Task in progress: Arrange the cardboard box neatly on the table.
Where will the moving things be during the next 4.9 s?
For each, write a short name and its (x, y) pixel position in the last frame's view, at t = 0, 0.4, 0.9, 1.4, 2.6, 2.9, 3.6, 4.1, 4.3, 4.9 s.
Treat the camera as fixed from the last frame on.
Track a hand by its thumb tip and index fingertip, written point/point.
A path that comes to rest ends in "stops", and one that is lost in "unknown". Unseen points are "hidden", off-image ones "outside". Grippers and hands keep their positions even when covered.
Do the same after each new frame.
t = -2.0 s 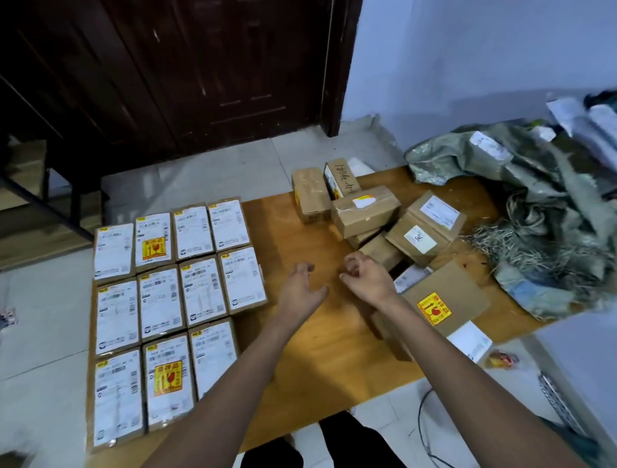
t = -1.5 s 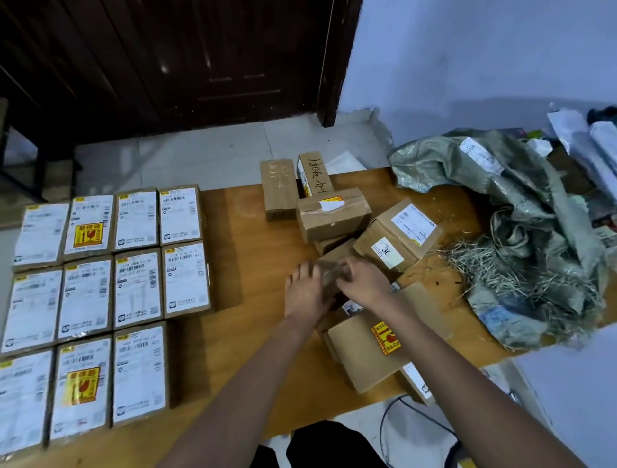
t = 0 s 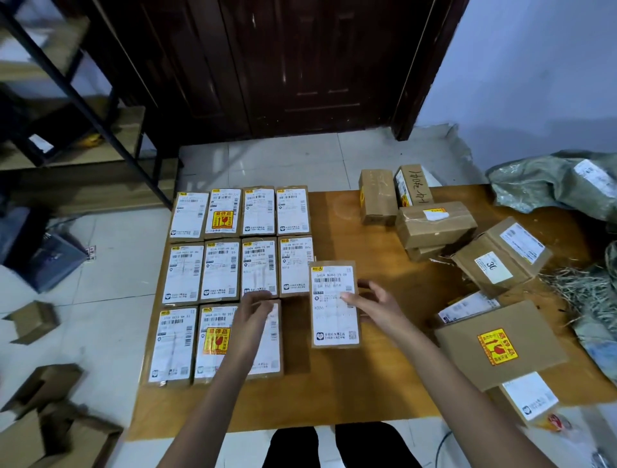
small cardboard box with white shipping label: (334, 304) (313, 341) (303, 335) stops
small labeled box with fragile sticker on its side: (378, 196) (378, 196) (378, 196) (378, 196) (363, 185) (344, 193) (335, 208) (325, 206) stops
left hand: (273, 302)/(273, 296) (186, 336)/(173, 327) (182, 348)/(175, 332) (177, 348)/(172, 334) (329, 216)/(326, 209) (322, 199)/(320, 199) (332, 195)/(315, 195) (301, 217)/(297, 209) (299, 216)/(296, 209) (309, 206)/(308, 199)
right hand: (343, 296)/(350, 287) (316, 332)/(337, 321) (308, 327)/(323, 321) (299, 325)/(316, 319) (352, 208)/(370, 184) (357, 191)/(345, 198) (345, 212)/(348, 210) (333, 208)/(343, 205) (330, 211)/(343, 208) (403, 198)/(431, 180)

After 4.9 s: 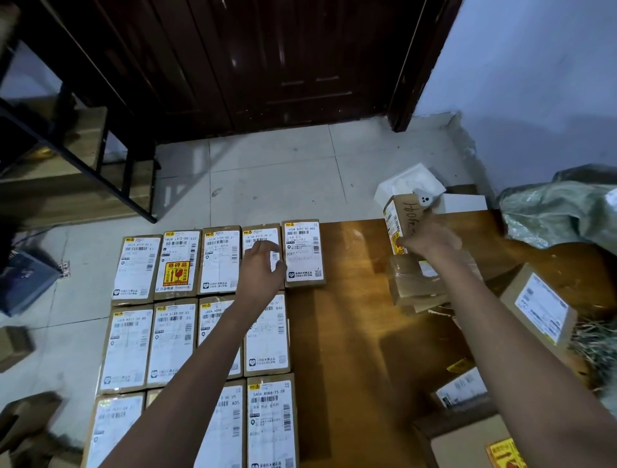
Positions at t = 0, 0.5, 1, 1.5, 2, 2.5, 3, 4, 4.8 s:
small box with handwriting and fragile sticker on its label: (405, 222) (378, 216) (334, 236) (349, 313) (325, 334) (310, 325) stops
large brown box with fragile sticker: (477, 444) (477, 444) (477, 444) (477, 444) (477, 444) (477, 444) (477, 444) (477, 444) (463, 450)
left hand: (279, 260)/(279, 248) (279, 267)/(279, 256) (299, 251)/(298, 254) (340, 318)/(322, 295) (287, 346)/(280, 326) (281, 351)/(279, 330) (279, 349)/(278, 330) (366, 429)/(358, 408) outside/(396, 438)
right hand: (397, 239)/(431, 214) (379, 225)/(399, 215) (346, 253)/(357, 248) (349, 320)/(370, 297) (323, 342)/(343, 323) (306, 327)/(328, 315) (307, 331)/(330, 317) (411, 403)/(445, 385) (487, 392)/(508, 376)

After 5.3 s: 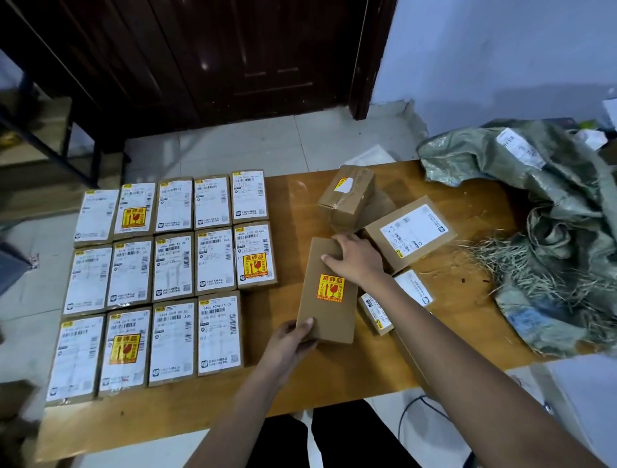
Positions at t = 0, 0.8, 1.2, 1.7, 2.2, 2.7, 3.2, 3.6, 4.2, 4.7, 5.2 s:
large brown box with fragile sticker: (330, 290) (337, 280) (336, 274) (336, 274) (336, 274) (336, 274) (336, 274) (336, 274) (338, 279) (365, 276) (364, 278)
small cardboard box with white shipping label: (413, 362) (413, 362) (432, 351) (434, 371) (304, 324) (262, 331) (267, 325) (271, 331) stops
small taped box with torn sticker and shipping label: (346, 193) (346, 193) (346, 193) (346, 193) (346, 193) (346, 193) (346, 193) (346, 193) (318, 174) (309, 173) (301, 160)
left hand: (313, 320)/(308, 322) (317, 310)/(300, 304) (320, 333)/(301, 320) (357, 386)/(353, 379) (303, 333)/(294, 303) (244, 335)/(224, 310) (239, 338)/(225, 317) (258, 300)/(248, 279) (326, 256)/(311, 243) (354, 249)/(337, 238) (268, 180)/(264, 182)
right hand: (323, 254)/(335, 237) (388, 271)/(397, 256) (410, 344)/(447, 313) (410, 358)/(452, 345) (296, 307)/(329, 287) (265, 328)/(291, 300) (264, 323)/(280, 318) (280, 297)/(290, 295) (322, 204)/(317, 173) (306, 202)/(298, 162) (313, 145)/(301, 161)

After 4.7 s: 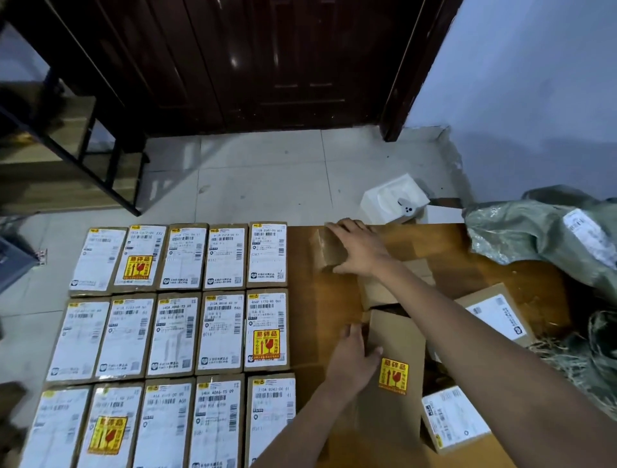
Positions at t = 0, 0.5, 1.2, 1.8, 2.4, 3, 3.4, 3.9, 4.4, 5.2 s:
small taped box with torn sticker and shipping label: (339, 247) (336, 239) (308, 262) (307, 251) stops
small plain taped box with shipping label: (400, 282) (400, 282) (400, 282) (400, 282) (400, 282) (400, 282) (392, 283) (371, 256) (304, 285) (285, 313)
left hand: (382, 342)/(362, 319) (292, 255)/(287, 253) (297, 259)/(284, 251) (280, 270)/(273, 259) (293, 271)/(290, 260) (376, 326)/(369, 311) (380, 291)/(360, 279) (365, 274)/(349, 260) (300, 324)/(293, 309) (278, 313)/(272, 302)
right hand: (331, 270)/(327, 221) (349, 218)/(331, 227) (316, 271)/(329, 261) (314, 255)/(325, 253) (327, 263)/(342, 253) (413, 327)/(426, 316) (414, 278)/(430, 266) (395, 247)/(413, 227) (313, 265)/(322, 240) (290, 283)/(312, 252)

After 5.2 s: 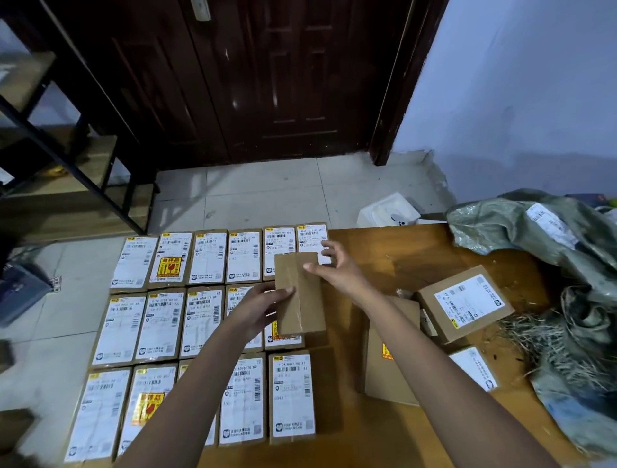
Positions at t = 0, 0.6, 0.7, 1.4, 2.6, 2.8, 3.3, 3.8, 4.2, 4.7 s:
small plain taped box with shipping label: (300, 292) (296, 279) (303, 275) (303, 297) (321, 308) (320, 304) (324, 300) stops
small cardboard box with white shipping label: (472, 371) (472, 371) (472, 371) (472, 371) (472, 371) (472, 371) (472, 371) (469, 379) (470, 379) (500, 365)
left hand: (295, 290)/(288, 286) (281, 277)/(281, 276) (279, 273)/(287, 273) (290, 289)/(288, 289) (300, 318)/(289, 300) (300, 319)/(289, 300) (338, 308)/(337, 294) (457, 369)/(449, 350) (456, 374)/(446, 354) (475, 365)/(475, 334)
right hand: (304, 264)/(320, 242) (288, 280)/(311, 266) (291, 280)/(312, 268) (310, 301)/(299, 299) (335, 310)/(339, 303) (335, 306)/(339, 298) (395, 329)/(409, 318) (471, 387)/(498, 393) (464, 384)/(478, 388) (501, 367)/(523, 359)

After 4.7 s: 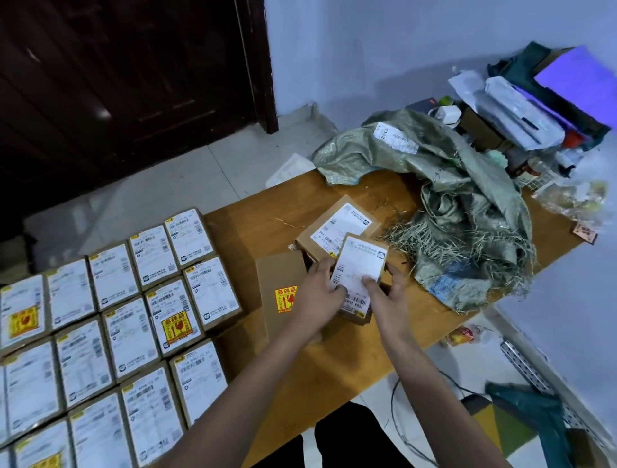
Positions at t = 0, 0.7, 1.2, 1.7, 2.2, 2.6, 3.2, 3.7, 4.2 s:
small cardboard box with white shipping label: (358, 276) (214, 316) (190, 324) (201, 349) (193, 328) (219, 345) (253, 367) (242, 358) (238, 357)
left hand: (341, 285)/(338, 258) (200, 317)/(195, 315) (179, 333)/(177, 330) (178, 343)/(180, 332) (186, 348)/(195, 344) (206, 359)/(201, 358) (214, 370)/(207, 363) (213, 372)/(209, 366) (202, 364)/(199, 357)
right hand: (365, 277)/(384, 262) (219, 309)/(230, 284) (202, 332)/(217, 307) (214, 327)/(200, 317) (198, 317)/(225, 287) (228, 346)/(237, 321) (261, 370)/(273, 342) (247, 362)/(267, 341) (213, 336)/(210, 297)

